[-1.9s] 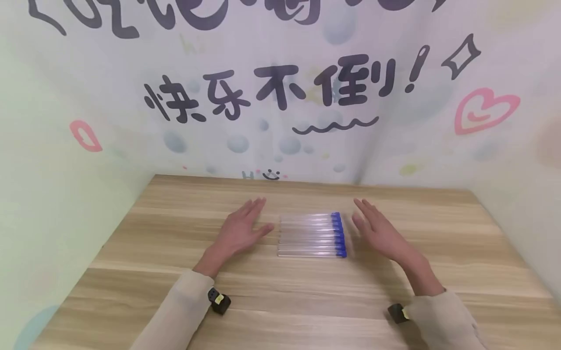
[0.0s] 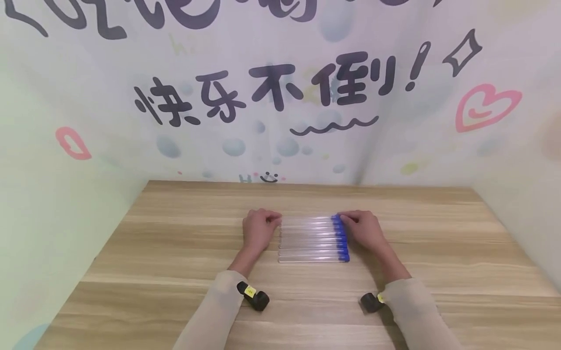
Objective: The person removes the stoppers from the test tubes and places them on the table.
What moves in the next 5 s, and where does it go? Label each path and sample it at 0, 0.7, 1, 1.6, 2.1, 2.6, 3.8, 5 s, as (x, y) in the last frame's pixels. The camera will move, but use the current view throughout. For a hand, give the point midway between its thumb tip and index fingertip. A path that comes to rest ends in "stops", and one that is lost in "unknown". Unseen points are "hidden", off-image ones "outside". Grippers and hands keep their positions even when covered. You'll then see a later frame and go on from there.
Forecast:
clear test tube: (309, 218) (309, 206) stops
blue stopper: (337, 217) (338, 204) stops
left hand: (280, 216) (283, 207) (283, 205) (287, 208) (288, 208) (286, 207) (285, 208) (280, 206)

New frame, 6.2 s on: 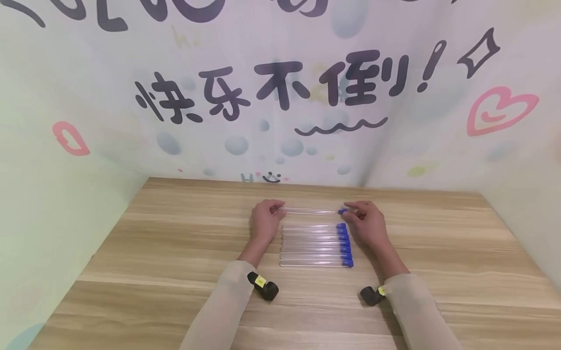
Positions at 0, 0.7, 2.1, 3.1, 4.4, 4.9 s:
clear test tube: (311, 227) (311, 227) (311, 227) (311, 225) (312, 215) (313, 218)
blue stopper: (341, 227) (341, 227) (341, 227) (341, 225) (342, 215) (342, 217)
left hand: (283, 206) (282, 205) (281, 221) (283, 224) (285, 212) (286, 216)
right hand: (344, 209) (349, 209) (344, 222) (344, 224) (338, 215) (340, 216)

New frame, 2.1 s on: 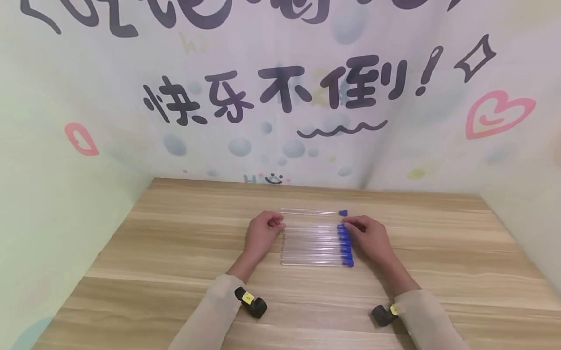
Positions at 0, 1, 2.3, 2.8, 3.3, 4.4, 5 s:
clear test tube: (312, 227) (312, 225) (313, 215) (314, 218) (312, 218) (312, 215) (308, 209)
blue stopper: (342, 227) (342, 225) (342, 215) (343, 217) (341, 220) (342, 216) (344, 212)

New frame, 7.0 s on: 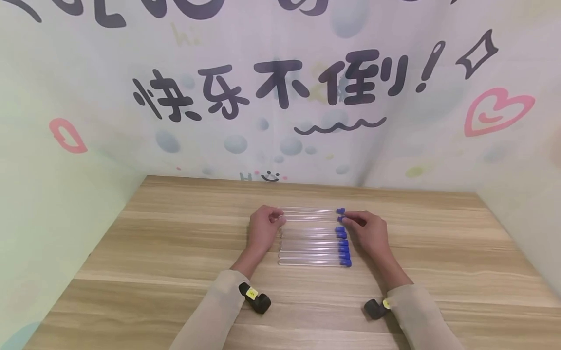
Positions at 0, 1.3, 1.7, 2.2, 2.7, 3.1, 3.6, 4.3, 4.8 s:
left hand: (284, 215) (281, 215) (279, 213) (279, 216) (283, 222) (285, 225) stops
right hand: (344, 217) (346, 213) (347, 213) (344, 219) (343, 224) (343, 226) stops

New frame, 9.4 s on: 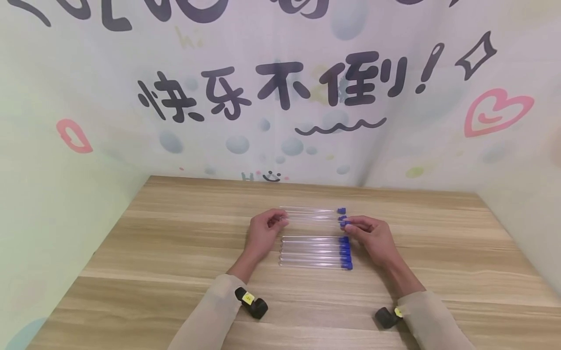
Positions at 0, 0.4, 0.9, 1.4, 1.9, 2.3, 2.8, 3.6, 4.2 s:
clear test tube: (313, 222) (313, 220) (312, 219) (294, 211) (303, 215) (309, 221) (310, 223) stops
blue stopper: (344, 224) (345, 222) (346, 221) (361, 214) (350, 220) (345, 224) stops
left hand: (287, 218) (287, 219) (288, 218) (271, 208) (276, 214) (280, 216) (284, 220) stops
right hand: (344, 224) (345, 224) (345, 223) (359, 215) (349, 222) stops

